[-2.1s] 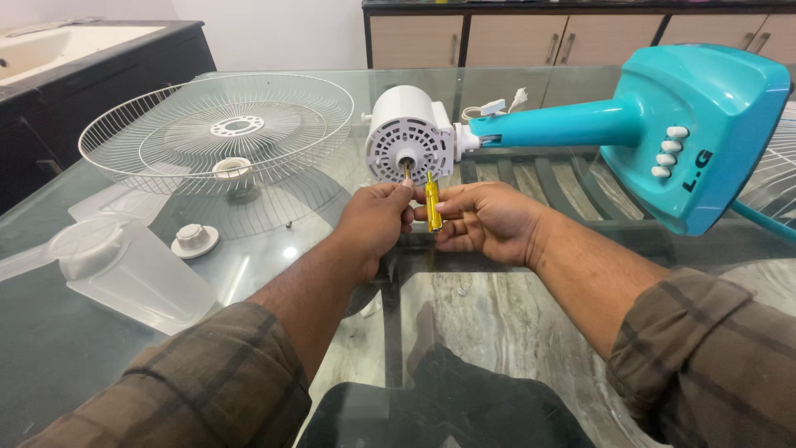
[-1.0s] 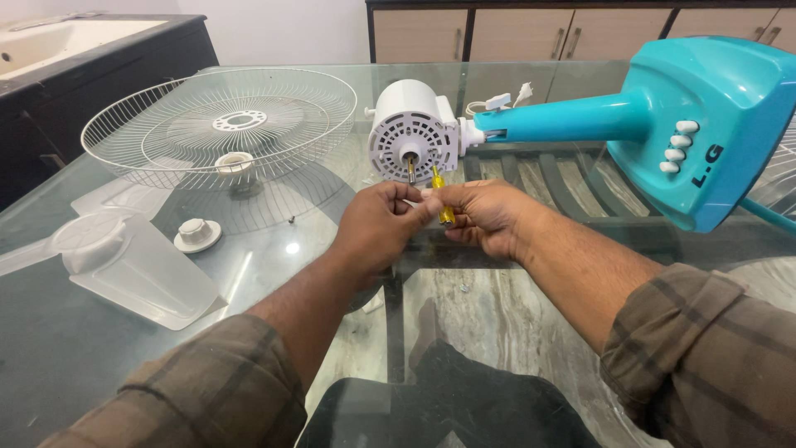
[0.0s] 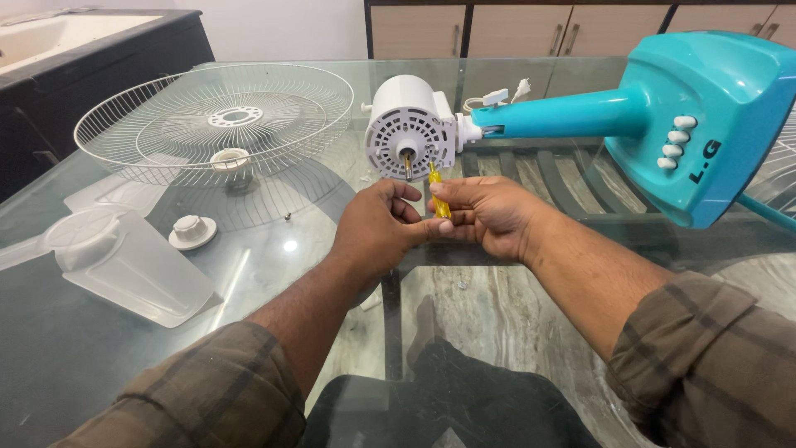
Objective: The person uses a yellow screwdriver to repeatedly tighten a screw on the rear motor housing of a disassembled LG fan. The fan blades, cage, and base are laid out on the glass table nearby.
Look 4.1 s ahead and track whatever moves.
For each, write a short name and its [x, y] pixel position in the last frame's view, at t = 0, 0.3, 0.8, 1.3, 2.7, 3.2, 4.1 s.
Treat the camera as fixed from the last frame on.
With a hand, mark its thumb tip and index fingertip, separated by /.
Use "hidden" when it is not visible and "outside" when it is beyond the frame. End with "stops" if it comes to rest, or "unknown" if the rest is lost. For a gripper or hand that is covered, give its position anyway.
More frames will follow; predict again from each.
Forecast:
left hand: [447, 228]/[420, 204] [450, 228]/[423, 217] stops

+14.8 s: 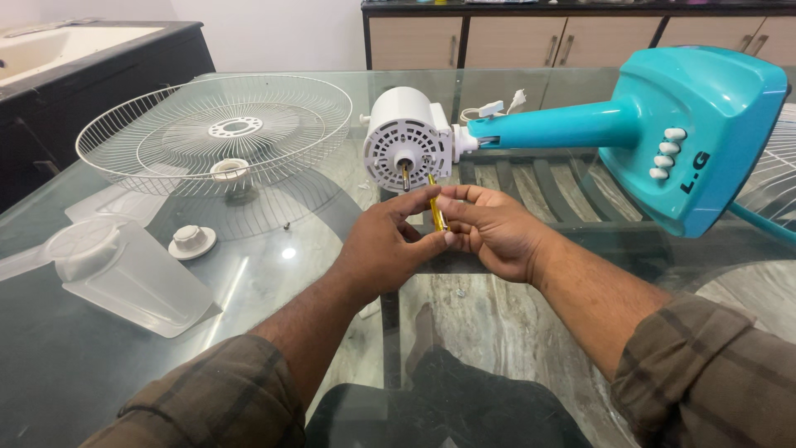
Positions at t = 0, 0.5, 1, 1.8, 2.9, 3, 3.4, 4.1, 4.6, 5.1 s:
yellow screwdriver: [437, 205] [440, 205] [465, 196] [540, 194] [534, 191] [534, 192] [531, 192] [495, 202] stops
small metal screw: [427, 161] [427, 161] [427, 161] hidden hidden hidden hidden hidden [267, 213] hidden
left hand: [450, 241]/[437, 191] [451, 241]/[440, 187] [445, 226]/[434, 197] [407, 154]/[415, 163] [399, 155]/[409, 159] [401, 153]/[408, 159] [411, 152]/[421, 163] [415, 213]/[410, 221] [285, 211]/[275, 212] [290, 219]/[275, 225]
right hand: [442, 197]/[432, 194] [449, 198]/[436, 196] [474, 203]/[455, 182] [537, 198]/[529, 185] [532, 198]/[520, 187] [531, 199]/[519, 186] [526, 199]/[518, 187] [490, 221]/[507, 206] stops

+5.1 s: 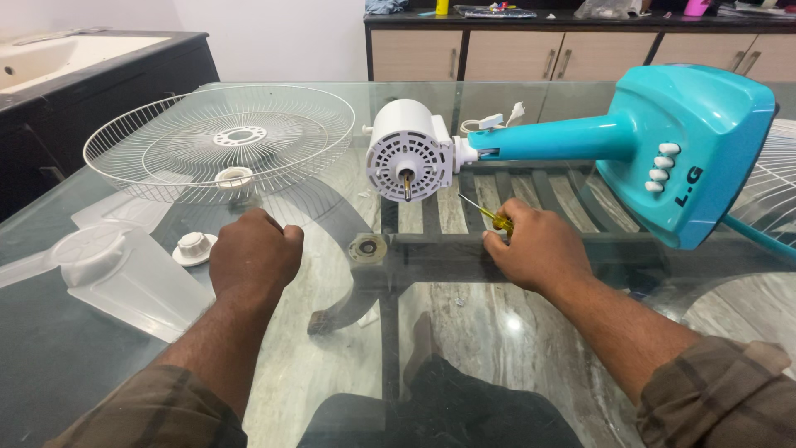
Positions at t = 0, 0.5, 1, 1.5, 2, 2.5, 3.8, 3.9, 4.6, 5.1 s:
yellow screwdriver: [496, 219] [496, 219] [492, 219] [493, 220] [495, 220] [430, 228] [414, 228] [415, 229] [414, 225] [414, 221]
left hand: [290, 230]/[275, 235] [292, 231]/[272, 232] [299, 215]/[273, 200] [394, 192]/[409, 196] [413, 223]/[399, 203] [437, 255]/[419, 207] [426, 269]/[415, 219] [427, 269]/[415, 219] [422, 261]/[411, 217] [427, 254]/[416, 233]
right hand: [489, 239]/[508, 225] [488, 239]/[506, 226] [485, 240]/[501, 228] [485, 237]/[502, 226] [497, 233]/[499, 209] [428, 234]/[427, 231] [426, 226]/[416, 227] [424, 226]/[414, 227] [419, 225]/[408, 235] [415, 221]/[410, 229]

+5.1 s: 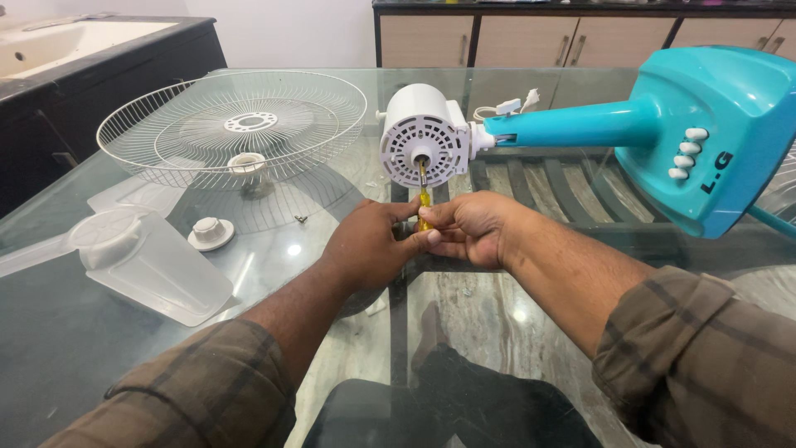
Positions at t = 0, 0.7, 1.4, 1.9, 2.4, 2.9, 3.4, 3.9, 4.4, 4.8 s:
left hand: [437, 239]/[426, 218] [440, 234]/[427, 221] [440, 233]/[427, 217] [433, 238]/[421, 195] [435, 236]/[424, 216] [429, 226]/[426, 215] [431, 229]/[428, 214] [434, 235]/[420, 193] [436, 238]/[424, 193] [433, 238]/[420, 204]

